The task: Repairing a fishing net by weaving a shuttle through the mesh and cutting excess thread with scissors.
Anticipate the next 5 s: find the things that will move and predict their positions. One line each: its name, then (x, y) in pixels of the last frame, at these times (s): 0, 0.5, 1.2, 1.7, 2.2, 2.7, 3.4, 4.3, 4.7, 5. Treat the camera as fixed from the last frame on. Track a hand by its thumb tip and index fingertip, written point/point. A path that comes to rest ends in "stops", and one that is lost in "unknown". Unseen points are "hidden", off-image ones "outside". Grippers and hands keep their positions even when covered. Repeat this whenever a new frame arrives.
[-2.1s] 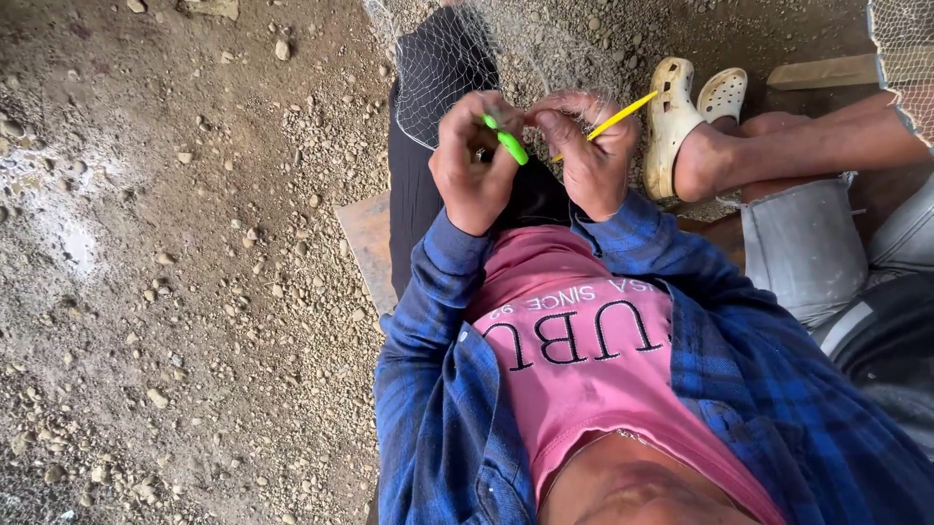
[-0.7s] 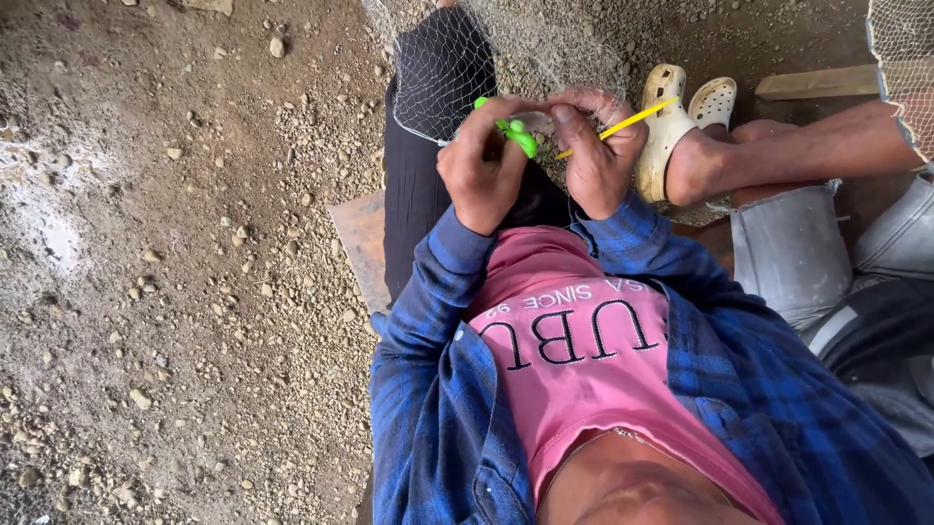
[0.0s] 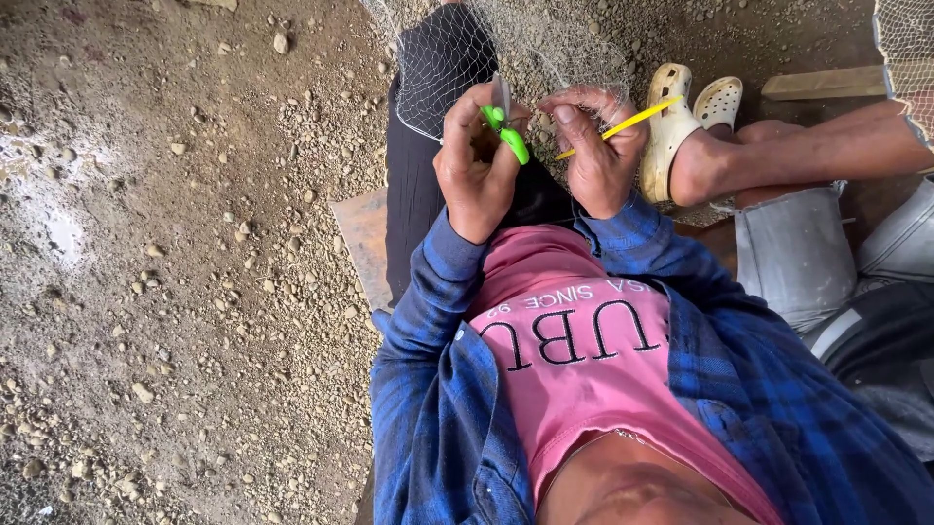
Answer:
green-handled scissors: (502, 122) (506, 119) (505, 151) (510, 148) (374, 151) (377, 242) (384, 237) stops
yellow netting shuttle: (619, 127) (624, 123) (617, 114) (624, 120) (645, 98) (660, 100) (653, 155) (458, 174) (372, 222) (370, 220)
white fishing net: (485, 64) (483, 67) (486, 68) (491, 68) (492, 72) (481, 73) (501, 87) (480, 103) (462, 133) (454, 131)
left hand: (517, 127)/(484, 95) (501, 145)/(491, 99) (485, 164)/(484, 132) (488, 163)/(492, 131) (393, 174)/(376, 153) (373, 251)/(370, 238) (642, 182)/(649, 155) (446, 138)/(463, 122) (355, 190)/(367, 195) (359, 189)/(370, 194)
right hand: (564, 106)/(556, 104) (564, 116)/(563, 108) (562, 113)/(560, 105) (568, 117)/(574, 108) (592, 80)/(593, 71) (622, 77)/(621, 69) (613, 144)/(608, 130) (620, 141)/(619, 105) (601, 121)/(588, 106) (581, 106)/(570, 100)

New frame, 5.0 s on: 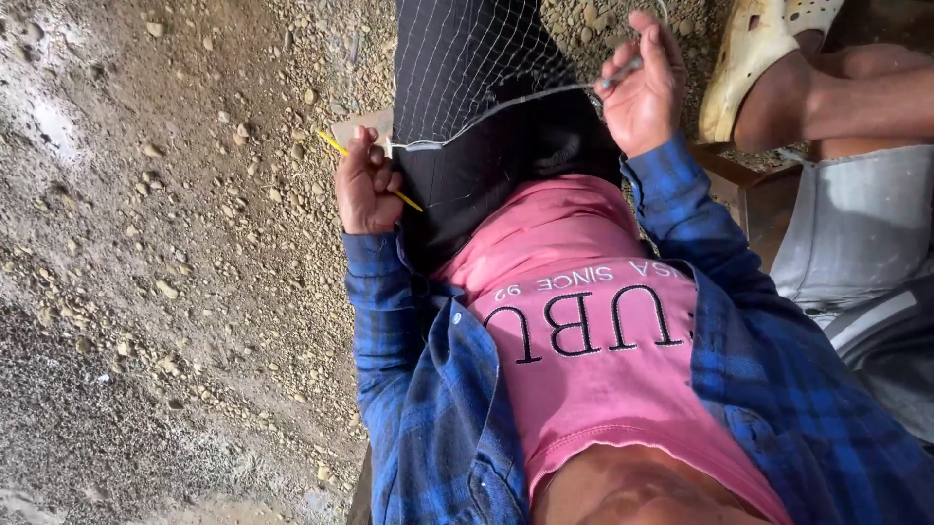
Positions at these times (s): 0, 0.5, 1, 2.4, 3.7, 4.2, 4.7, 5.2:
yellow netting shuttle: (371, 171) (376, 166) (375, 154) (486, 174) stops
white fishing net: (474, 61) (444, 75) (462, 72) (463, 67) (456, 75) (465, 76) stops
left hand: (356, 131)/(370, 137) (377, 132)/(384, 139) (379, 116)/(383, 128) (491, 156)/(495, 117) (489, 161)/(490, 117) (487, 159)/(484, 117) (485, 163)/(488, 119) (496, 144)/(492, 116)
right hand: (646, 34)/(632, 23) (512, 49)/(520, 58) (533, 82)/(532, 79) (508, 105)/(532, 88) (510, 106)/(507, 83) (528, 95)/(524, 96) (515, 118)/(529, 100) (515, 119)/(529, 105)

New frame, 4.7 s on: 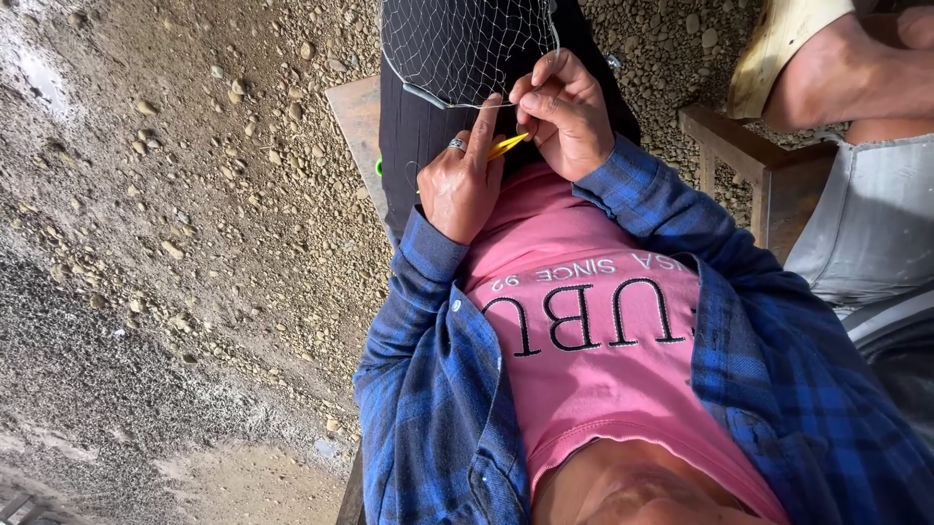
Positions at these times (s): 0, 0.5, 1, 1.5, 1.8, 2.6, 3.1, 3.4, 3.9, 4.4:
yellow netting shuttle: (482, 159) (482, 163) (491, 153) (483, 145) (478, 138) (474, 139) (416, 125) (445, 144) (483, 162) (504, 137)
left hand: (489, 147)/(492, 100) (499, 133)/(494, 104) (493, 140)/(502, 91) (498, 126)/(496, 87) (492, 126)/(498, 103) (480, 124)/(490, 110) (431, 112)/(431, 94) (458, 126)/(455, 103) (501, 135)/(504, 111) (530, 122)/(529, 100)
right hand: (522, 101)/(539, 82) (522, 103)/(538, 87) (520, 106)/(536, 89) (537, 98)/(544, 81) (546, 83)/(544, 80) (553, 81)/(538, 87) (549, 75)/(546, 81) (543, 84)/(545, 77) (541, 89)/(547, 83) (549, 92)/(532, 90)

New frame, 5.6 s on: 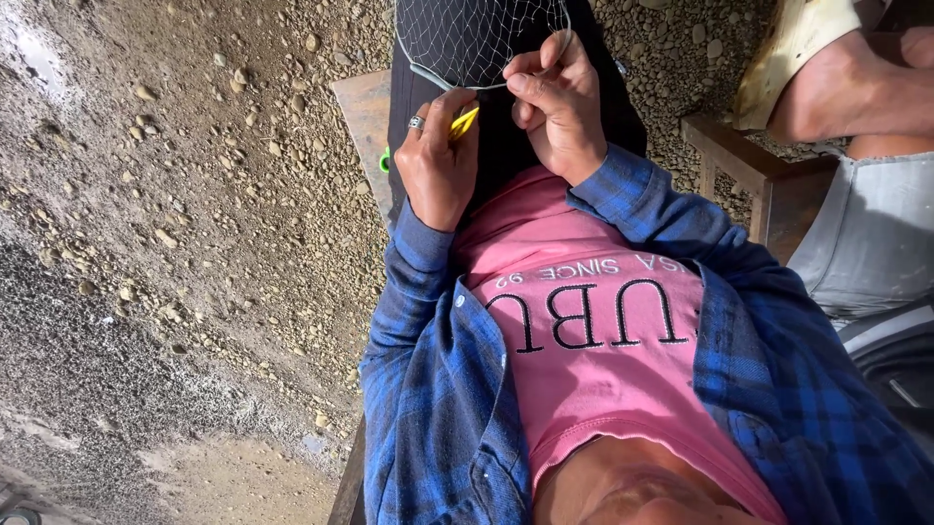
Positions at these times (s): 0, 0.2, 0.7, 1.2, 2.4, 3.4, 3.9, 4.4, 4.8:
yellow netting shuttle: (458, 128) (470, 128) (448, 117) (485, 129) (419, 117) (475, 129) (480, 113) (485, 113) (478, 109)
white fishing net: (479, 41) (476, 41) (484, 43) (482, 43) (471, 41) (461, 48) (469, 41) stops
left hand: (467, 112)/(470, 94) (482, 108)/(485, 80) (462, 104)/(463, 92) (469, 106)/(496, 78) (453, 95)/(455, 85) (484, 128)/(474, 102) (492, 108)/(498, 88) (491, 108)/(495, 94) (492, 97)/(495, 93)
right hand: (511, 78)/(548, 65) (525, 84)/(547, 60) (543, 67)/(553, 63) (535, 85)/(546, 79) (526, 87)/(523, 91) (521, 95)/(518, 95) (520, 97)/(516, 95) (538, 82)/(527, 101) (517, 100)/(505, 91)

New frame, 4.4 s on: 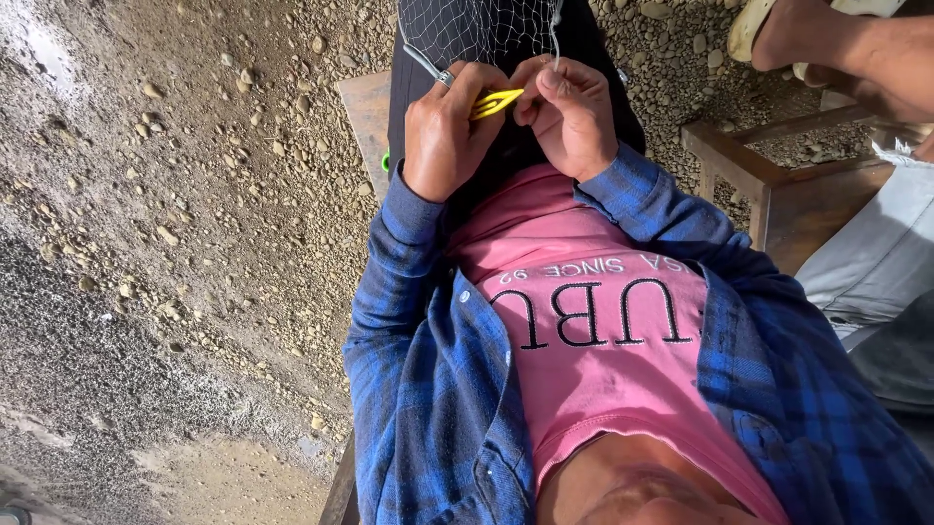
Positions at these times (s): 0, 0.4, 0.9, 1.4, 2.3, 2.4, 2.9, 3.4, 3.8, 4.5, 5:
yellow netting shuttle: (489, 106) (482, 101) (454, 103) (450, 128) (460, 134) (459, 135) (447, 135) (469, 140) (482, 144) (398, 134) (384, 141)
white fishing net: (476, 34) (478, 32) (475, 36) (478, 44) (473, 53) (472, 54) (471, 58) (469, 51) (470, 47) (489, 39) (476, 49)
left hand: (495, 102)/(499, 88) (496, 89)/(499, 86) (483, 88)/(488, 68) (479, 120)/(486, 110) (496, 117)/(500, 117) (494, 116)/(498, 116) (484, 127)/(492, 120) (480, 125)/(482, 97) (487, 136)/(497, 101) (390, 95)/(389, 85) (381, 98)/(390, 104)
right hand: (542, 77)/(530, 97) (520, 95)/(509, 86) (522, 94)/(517, 91) (531, 97)/(523, 98) (512, 114)/(517, 112) (515, 113)/(520, 112) (512, 120)/(517, 113) (507, 120)/(511, 115) (505, 118)/(508, 111) (596, 62)/(601, 57) (603, 27)/(580, 25)

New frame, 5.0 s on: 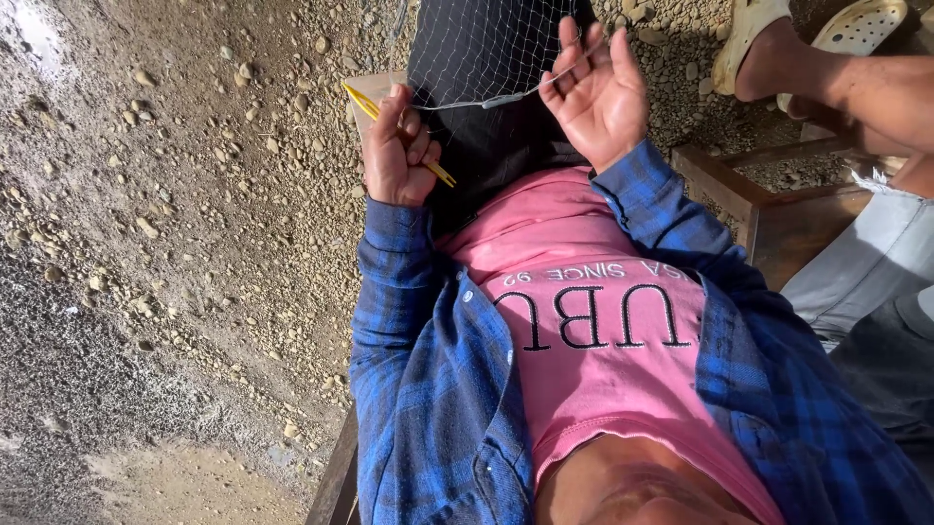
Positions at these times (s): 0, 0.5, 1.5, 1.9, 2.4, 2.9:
yellow netting shuttle: (398, 134) (350, 111) (384, 157) hidden hidden hidden
white fishing net: (496, 51) (497, 26) (490, 21) (496, 16) (503, 13) (499, 2)
left hand: (399, 92)/(407, 99) (379, 119)/(381, 116) (380, 175)/(378, 160) (387, 159)/(389, 149) (381, 176)/(394, 142) (400, 157)/(398, 139)
right hand: (618, 39)/(596, 35) (604, 24)/(602, 19) (579, 17)/(572, 17) (612, 3)/outside outside outside

